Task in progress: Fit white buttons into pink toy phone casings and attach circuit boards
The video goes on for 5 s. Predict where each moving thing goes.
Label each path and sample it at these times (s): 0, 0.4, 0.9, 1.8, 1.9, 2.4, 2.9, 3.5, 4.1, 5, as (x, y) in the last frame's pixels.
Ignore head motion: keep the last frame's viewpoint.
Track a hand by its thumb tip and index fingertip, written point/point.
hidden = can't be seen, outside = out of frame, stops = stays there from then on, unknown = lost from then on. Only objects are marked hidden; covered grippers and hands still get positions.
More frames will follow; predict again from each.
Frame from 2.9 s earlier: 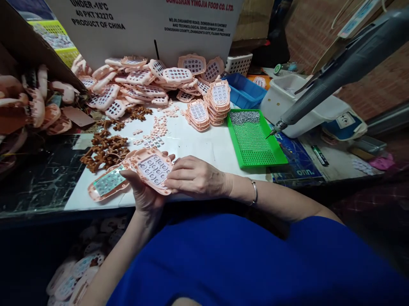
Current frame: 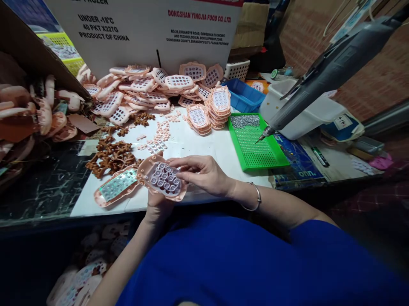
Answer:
pink toy phone casing: (163, 178) (166, 182) (162, 178) (166, 176) (169, 173) (163, 172) (162, 171) (200, 111) (200, 108) (200, 108)
white button keypad: (166, 178) (168, 182) (161, 177) (168, 175) (171, 172) (164, 171) (162, 170) (200, 110) stops
white button keypad: hidden hidden hidden hidden hidden hidden hidden (168, 175) (167, 177) (195, 169)
left hand: (155, 198)/(162, 155) (154, 198)/(170, 157) (139, 181)/(161, 155) (147, 172)/(169, 152) (146, 170)/(171, 149) (139, 177)/(170, 154) (139, 174)/(170, 153) (134, 171)/(142, 162) (135, 170)/(134, 165) (122, 118)/(109, 113)
right hand: (177, 176)/(168, 168) (172, 183)/(168, 178) (170, 135)/(166, 138) (181, 143)/(177, 143) (178, 151)/(174, 153) (181, 187)/(174, 185) (179, 186)/(174, 186) (206, 112)/(205, 121) (170, 183)/(166, 171) (196, 177)/(193, 167)

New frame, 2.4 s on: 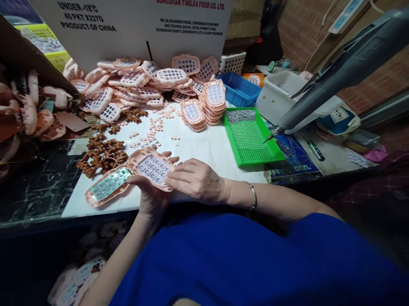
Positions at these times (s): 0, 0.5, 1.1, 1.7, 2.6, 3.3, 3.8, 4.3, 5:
pink toy phone casing: (155, 170) (154, 169) (194, 106) stops
pink toy phone casing: (111, 112) (111, 112) (111, 112) (111, 112) (107, 108) (86, 95) (25, 116) (35, 148) (119, 194)
pink toy phone casing: hidden hidden hidden hidden hidden hidden (89, 99) (98, 124) (118, 177)
white button keypad: (155, 169) (154, 168) (194, 106) stops
white button keypad: hidden hidden (159, 173) (160, 175) (189, 166) stops
left hand: (126, 176)/(162, 151) (126, 173)/(162, 150) (121, 170)/(132, 160) (123, 168)/(123, 164) (111, 115)/(97, 110) (80, 99)/(78, 102) outside/(5, 104) outside/(30, 132) (86, 162)/(110, 148)
right hand: (173, 185)/(167, 183) (171, 184)/(166, 184) (199, 106)/(200, 116) (164, 180)/(160, 169) (190, 174)/(187, 164) (183, 165)/(184, 158) (107, 101)/(108, 105) unknown

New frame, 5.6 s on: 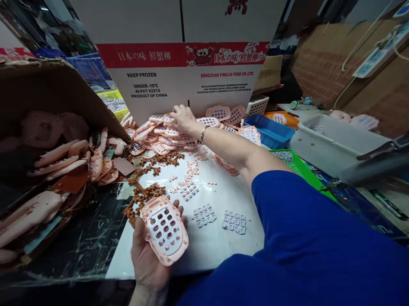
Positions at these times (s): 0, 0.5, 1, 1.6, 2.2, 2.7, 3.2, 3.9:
pink toy phone casing: (164, 229) (167, 225) (201, 267) (201, 294) (220, 273) (221, 274) (222, 277) (232, 283)
pink toy phone casing: (171, 118) (170, 156) (238, 292) (224, 275) (245, 273) (245, 276) (245, 275) (261, 280)
white button keypad: (235, 222) (235, 222) (233, 220) (231, 217) (237, 219) (228, 216) (225, 212) (229, 246)
left hand: (136, 220)/(161, 202) (133, 218)/(158, 194) (162, 231)/(182, 205) (170, 246)/(182, 216) (194, 235)/(194, 206) (194, 233)/(194, 208) (194, 225)/(202, 206) (205, 232)/(215, 215)
right hand: (172, 121)/(173, 120) (174, 137)/(183, 143) (232, 268)/(219, 260) (236, 229)/(234, 225) (245, 217)/(247, 218) (236, 215)/(240, 217) (236, 216)/(236, 212) (241, 262)/(231, 239)

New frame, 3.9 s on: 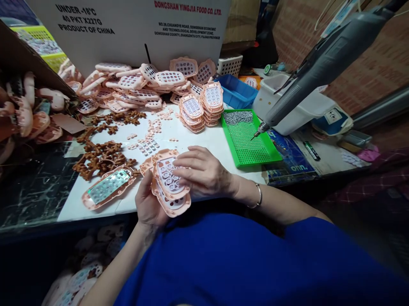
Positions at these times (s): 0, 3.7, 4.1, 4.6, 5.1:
pink toy phone casing: (174, 203) hidden (181, 215) (181, 211) (181, 198)
pink toy phone casing: (170, 175) hidden (169, 185) (170, 182) (173, 172)
white button keypad: (170, 175) (168, 185) (170, 187) (171, 185) (174, 173)
right hand: (179, 185)/(174, 172) (176, 199)/(167, 184) (180, 198)/(172, 187) (182, 193)/(175, 185) (180, 177)/(170, 166)

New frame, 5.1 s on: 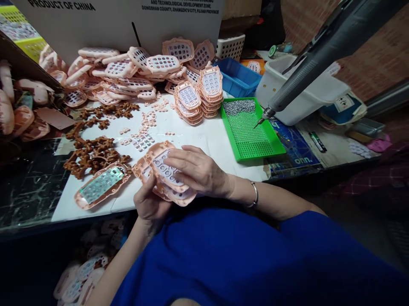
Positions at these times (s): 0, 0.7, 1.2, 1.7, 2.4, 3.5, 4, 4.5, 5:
pink toy phone casing: (178, 196) (171, 199) (172, 201) (173, 202) (169, 200) (147, 208) (151, 201) (163, 198) (161, 195)
pink toy phone casing: (167, 169) (172, 168) (170, 168) (166, 170) (165, 169) (144, 176) (146, 171) (158, 169) (155, 169)
white button keypad: (169, 171) (173, 169) (170, 169) (166, 170) (165, 168) (144, 176) (146, 170) (158, 168) (155, 169)
left hand: (157, 172)/(158, 154) (158, 176)/(169, 155) unknown
right hand: (175, 176)/(164, 164) (182, 176)/(172, 161) (185, 167)/(165, 152) (181, 170)/(162, 157) (173, 169)/(168, 147) (171, 130)/(168, 132) (159, 152)/(158, 152) (173, 188)/(175, 183) (175, 189)/(172, 182)

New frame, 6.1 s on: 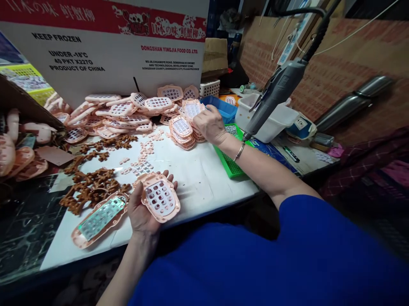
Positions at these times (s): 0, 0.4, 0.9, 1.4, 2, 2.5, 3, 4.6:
pink toy phone casing: (160, 197) (154, 201) (151, 228) (158, 245) (162, 241) (152, 221) (148, 207) (139, 211)
white button keypad: (142, 167) (142, 167) (142, 167) (142, 167) (135, 175) (140, 172) (148, 204) (138, 210)
left hand: (138, 182)/(153, 171) (127, 188)/(148, 177) (127, 219)/(148, 190) (131, 245)/(159, 209) (129, 239)/(156, 207) (122, 225)/(139, 191) (125, 210)/(135, 184) (103, 221)/(121, 183)
right hand: (194, 117)/(192, 126) (189, 124)/(185, 126) (160, 152)/(153, 156) (142, 166)/(139, 163) (132, 174)/(132, 178) (143, 171)/(140, 164) (155, 213)/(153, 209) (127, 160)/(132, 164)

